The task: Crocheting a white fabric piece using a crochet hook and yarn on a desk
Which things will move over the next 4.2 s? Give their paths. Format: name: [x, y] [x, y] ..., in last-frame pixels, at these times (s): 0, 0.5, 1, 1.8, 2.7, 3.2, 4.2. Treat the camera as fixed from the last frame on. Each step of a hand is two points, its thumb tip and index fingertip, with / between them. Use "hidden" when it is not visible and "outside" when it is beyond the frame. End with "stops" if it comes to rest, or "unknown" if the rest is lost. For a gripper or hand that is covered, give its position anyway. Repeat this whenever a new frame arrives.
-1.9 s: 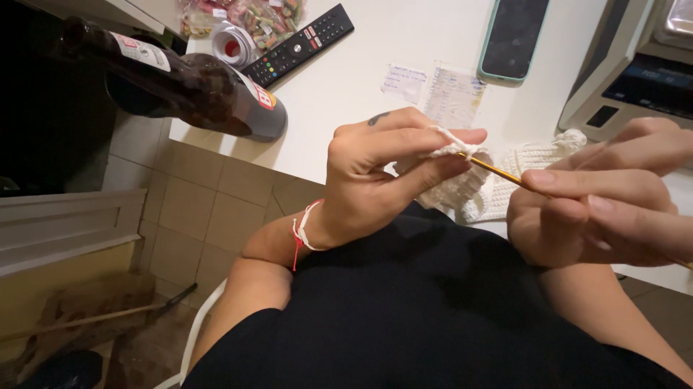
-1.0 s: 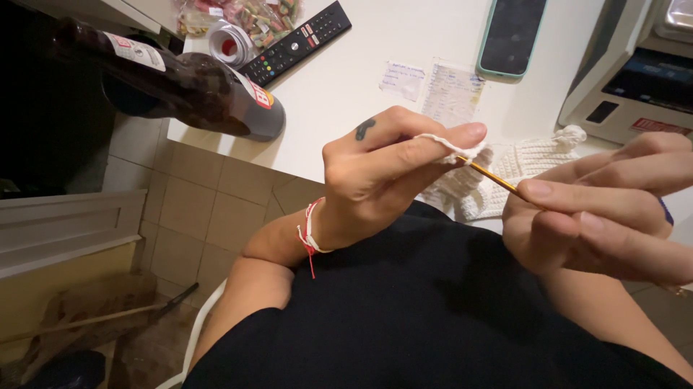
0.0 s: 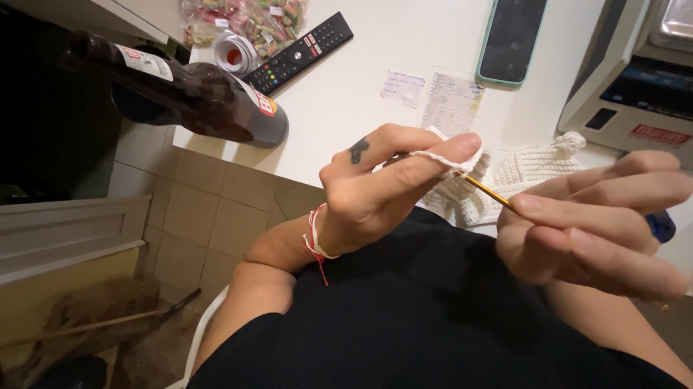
gold crochet hook: [518, 211] [497, 174] [551, 123] [526, 154] [551, 107] [519, 107] [546, 94]
white crocheted fabric strip: [476, 189] [459, 197] [460, 184] [465, 180] [450, 181] stops
left hand: [446, 162]/[463, 141] [452, 166]/[462, 137] [447, 158]/[449, 143] [463, 127]/[443, 125] [426, 149]/[441, 146] [434, 131]/[432, 130] [422, 150]/[441, 152]
right hand: [572, 231]/[577, 237] [484, 192]/[503, 191] [564, 125]/[576, 115] [549, 161]/[579, 163] [557, 107]/[581, 95] [526, 92]/[548, 96] [549, 95]/[569, 83]

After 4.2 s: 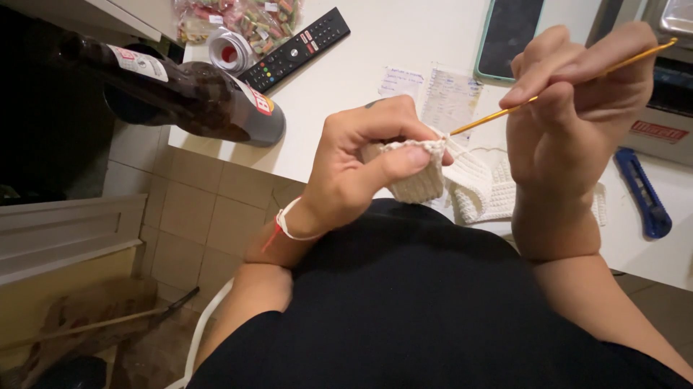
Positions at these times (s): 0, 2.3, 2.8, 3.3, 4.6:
gold crochet hook: [552, 92] hidden hidden hidden [516, 127]
white crocheted fabric strip: [455, 178] [472, 95] [495, 125] [508, 157] [433, 147]
left hand: [426, 150]/[445, 152] [331, 149]/[342, 122] [345, 153]/[315, 142] [351, 159]/[341, 128] [481, 70]/[482, 68]

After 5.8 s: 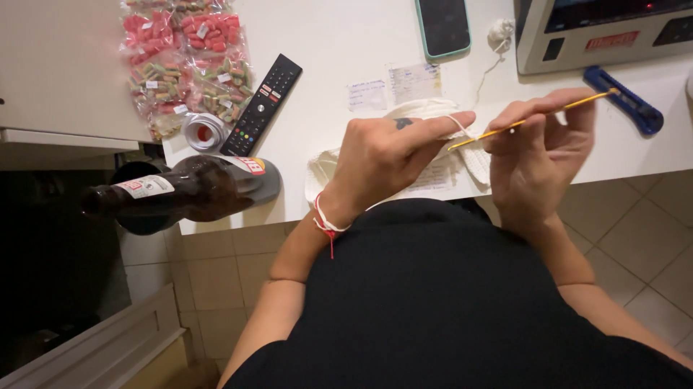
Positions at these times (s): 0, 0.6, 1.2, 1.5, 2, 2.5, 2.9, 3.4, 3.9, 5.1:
gold crochet hook: [531, 120] [574, 143] [526, 185] [542, 187] [550, 197] [535, 190] [522, 135] [569, 121] [524, 124] [556, 137]
white crocheted fabric strip: [422, 113] [424, 114] [419, 117] [419, 116] [423, 116] [427, 117] [435, 123] [445, 123] [440, 116] [436, 136]
left hand: [448, 135]/[466, 120] [449, 118]/[466, 113] [451, 132]/[465, 110] [460, 119]/[466, 120] [465, 120]/[464, 125] [461, 138]/[465, 123] [461, 156]/[469, 132] [453, 153]/[465, 142] [449, 139]/[463, 129] [448, 198]/[459, 196]
right hand: [535, 120]/[538, 108] [582, 137]/[617, 128] [521, 191]/[551, 208] [547, 192]/[572, 203] [551, 195]/[576, 209] [533, 192]/[562, 208] [538, 140]/[556, 134] [572, 121]/[590, 108] [537, 120]/[550, 115] [556, 143]/[569, 126]

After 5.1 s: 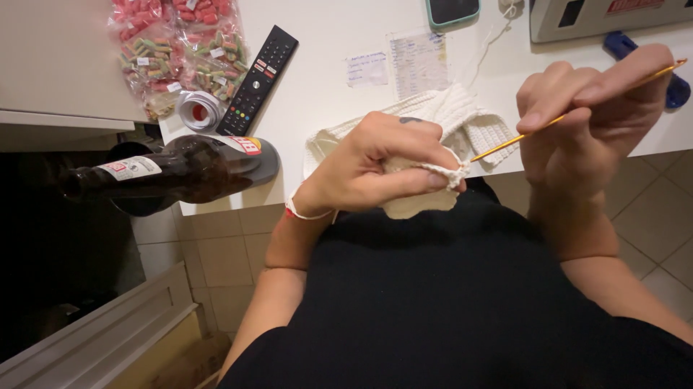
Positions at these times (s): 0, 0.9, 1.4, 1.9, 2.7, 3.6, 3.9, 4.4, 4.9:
gold crochet hook: [574, 112] [584, 125] [567, 163] [509, 153] [571, 101] [546, 128] [569, 119] [534, 101] [569, 141]
white crocheted fabric strip: [439, 113] [444, 96] [446, 96] [433, 100] [447, 105] [443, 111] [439, 116] [442, 106] [438, 99]
left hand: [450, 181]/[463, 180] [464, 122]/[467, 120] [460, 123]/[471, 111] [456, 134]/[470, 114] [456, 144]/[460, 134] [461, 165]/[474, 141] [447, 181]/[452, 186] [455, 155]/[457, 145] [455, 127]/[466, 112]
right hand: [573, 120]/[590, 100] [597, 118]/[623, 110] [560, 169]/[600, 164] [495, 161]/[512, 165] [585, 90]/[591, 89] [553, 127]/[580, 110] [567, 121]/[589, 102] [546, 90]/[556, 85] [581, 138]/[637, 130]

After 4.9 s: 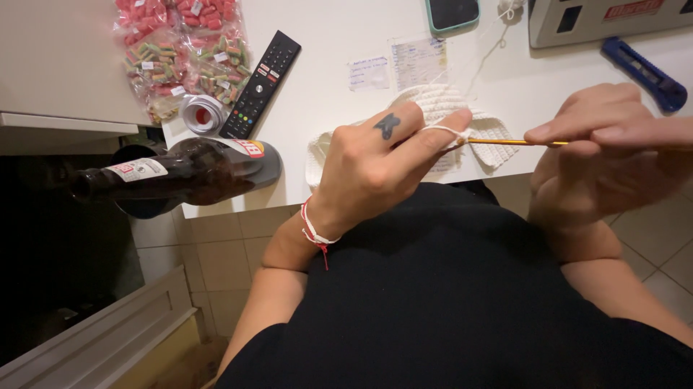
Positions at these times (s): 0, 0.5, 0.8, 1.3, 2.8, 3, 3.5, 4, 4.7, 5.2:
gold crochet hook: [563, 144] [526, 198] [494, 150] [560, 123] [556, 121] [551, 124] [551, 114] [548, 157] [498, 146] [553, 121]
white crocheted fabric strip: [435, 103] [429, 103] [431, 102] [436, 109] [433, 125] [433, 125] [440, 114] [434, 107] [436, 115] [440, 123]
left hand: [452, 130]/[463, 116] [450, 133]/[451, 103] [455, 142]/[462, 115] [452, 144]/[451, 138] [449, 190]/[448, 198] [438, 198]/[429, 205] [450, 153]/[459, 141] [449, 136]/[455, 117] [465, 158]/[467, 138] [449, 152]/[444, 154]
right hand: [574, 141]/[628, 133] [512, 202]/[550, 209] [489, 160]/[506, 155] [571, 119]/[597, 107] [559, 123]/[577, 105] [550, 126]/[569, 106] [562, 109]/[584, 89] [555, 158]/[563, 150] [503, 159]/[530, 151] [566, 111]/[588, 105]

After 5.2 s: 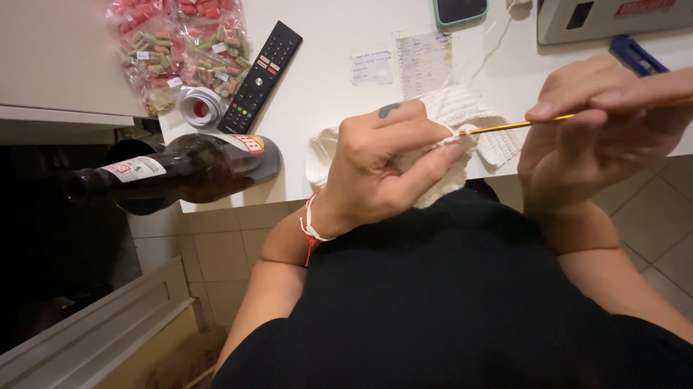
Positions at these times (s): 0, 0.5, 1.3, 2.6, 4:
gold crochet hook: [568, 117] [539, 103] [545, 125] [508, 113] [512, 64]
white crocheted fabric strip: [449, 117] [447, 106] [443, 144] [449, 153] [458, 142]
left hand: [459, 147]/[453, 149] [457, 139]/[464, 131] [464, 158]/[470, 143] [473, 142]/[459, 139] [447, 118]/[448, 129]
right hand: [583, 107]/[606, 100] [562, 93]/[568, 88] [553, 125]/[584, 111] [495, 121]/[501, 109] [471, 149]/[510, 113]

